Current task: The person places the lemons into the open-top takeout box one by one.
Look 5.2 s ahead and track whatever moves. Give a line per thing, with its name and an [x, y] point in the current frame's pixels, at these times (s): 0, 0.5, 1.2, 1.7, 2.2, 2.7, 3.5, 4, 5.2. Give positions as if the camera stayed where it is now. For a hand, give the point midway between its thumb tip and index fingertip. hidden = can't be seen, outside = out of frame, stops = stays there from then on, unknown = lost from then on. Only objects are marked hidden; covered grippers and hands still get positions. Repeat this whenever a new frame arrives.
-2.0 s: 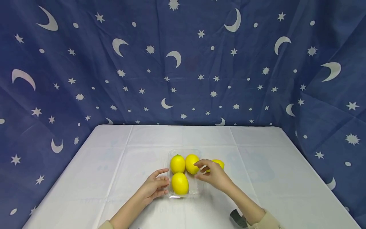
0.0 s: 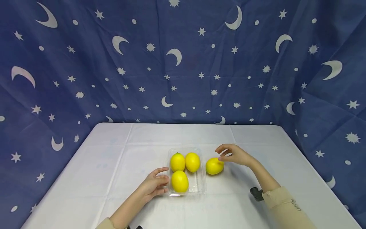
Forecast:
yellow lemon: [214, 167] [214, 167] [215, 167] [216, 168] [218, 166] [219, 168] [217, 171] [211, 174] [197, 177]
right hand: [216, 155] [213, 160] [212, 166] [212, 166] [214, 165] [215, 165] [215, 164] [209, 167] [192, 170]

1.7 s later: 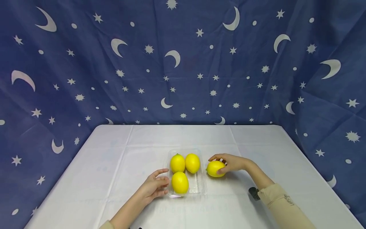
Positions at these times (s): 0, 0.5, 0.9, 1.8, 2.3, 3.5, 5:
yellow lemon: [216, 169] [217, 167] [219, 168] [217, 171] [211, 174] [196, 177] [194, 181]
right hand: [212, 167] [214, 165] [215, 165] [214, 165] [209, 167] [192, 171] [191, 179]

